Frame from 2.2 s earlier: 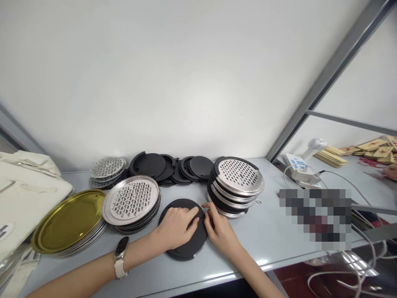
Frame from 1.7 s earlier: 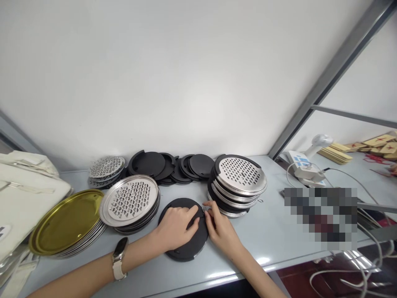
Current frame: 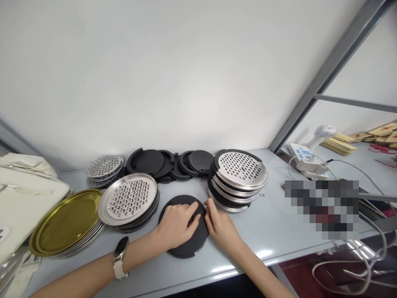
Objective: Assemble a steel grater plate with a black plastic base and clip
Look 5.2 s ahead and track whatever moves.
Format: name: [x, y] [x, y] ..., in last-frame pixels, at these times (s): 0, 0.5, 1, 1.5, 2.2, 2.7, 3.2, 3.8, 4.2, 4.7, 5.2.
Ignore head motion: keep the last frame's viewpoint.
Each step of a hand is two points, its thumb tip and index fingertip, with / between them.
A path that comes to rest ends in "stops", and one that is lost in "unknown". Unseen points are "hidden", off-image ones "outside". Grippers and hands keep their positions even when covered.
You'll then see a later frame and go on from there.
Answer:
round black plastic base with steel plate: [184, 226] [184, 227] [184, 226] [184, 227] [184, 226] [184, 226] [184, 226] [184, 225] [185, 226] [181, 221] [181, 218]
left hand: [197, 214]/[194, 215] [197, 216]/[194, 215] [197, 216]/[194, 216] [197, 215]/[195, 215] [197, 214]/[195, 213] [200, 214]/[195, 211] [200, 213]/[193, 210] [200, 212]/[192, 209] [200, 213]/[192, 210] [196, 207]/[189, 207] [196, 206]/[192, 207]
right hand: [209, 212]/[205, 211] [208, 213]/[205, 212] [207, 209]/[204, 209] [207, 212]/[205, 208] [209, 210]/[205, 206] [207, 209]/[201, 204] [208, 209]/[201, 208] [208, 210]/[202, 209] [206, 210]/[203, 210] [208, 212]/[203, 212] [208, 209]/[203, 207]

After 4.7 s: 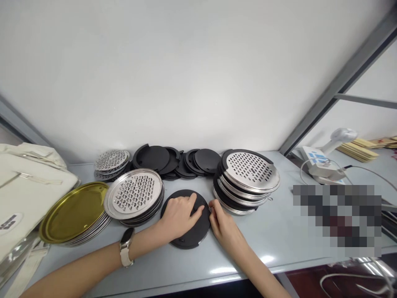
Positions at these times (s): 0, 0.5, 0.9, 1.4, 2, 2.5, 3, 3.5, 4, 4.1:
left hand: [201, 206]/[194, 206] [201, 205]/[197, 206] [203, 217]/[199, 217] [203, 218]/[200, 215] [203, 218]/[200, 215] [203, 217]/[197, 216] [203, 216]/[198, 211] [203, 216]/[198, 210] [203, 216]/[204, 209] [204, 218]/[209, 210]
right hand: [213, 212]/[208, 212] [213, 209]/[209, 207] [213, 209]/[209, 206] [212, 209]/[208, 210] [211, 214]/[212, 216] [212, 215]/[211, 216] [213, 214]/[209, 214] [213, 216]/[207, 212] [212, 214]/[206, 208] [212, 212]/[207, 198]

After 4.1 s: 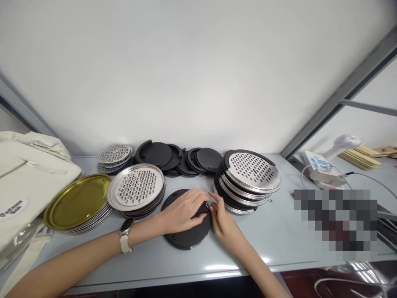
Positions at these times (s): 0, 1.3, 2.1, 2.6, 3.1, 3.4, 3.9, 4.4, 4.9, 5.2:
right hand: [212, 209]/[208, 195] [213, 209]/[210, 199] [213, 209]/[209, 202] [213, 210]/[213, 216] [213, 216]/[211, 221] [215, 214]/[213, 221] [213, 210]/[212, 220] stops

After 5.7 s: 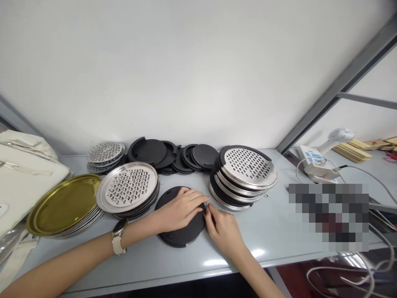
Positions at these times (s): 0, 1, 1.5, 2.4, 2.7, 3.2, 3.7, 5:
small metal clip: [206, 204] [206, 206] [206, 207] [202, 212] [202, 207] [203, 203] [204, 206] [202, 209]
left hand: [200, 208]/[213, 202] [200, 208]/[209, 208] [200, 209]/[208, 209] [199, 208]/[207, 212] [198, 206]/[207, 204] [198, 206]/[194, 206] [201, 211]/[197, 209] [194, 206]/[199, 206]

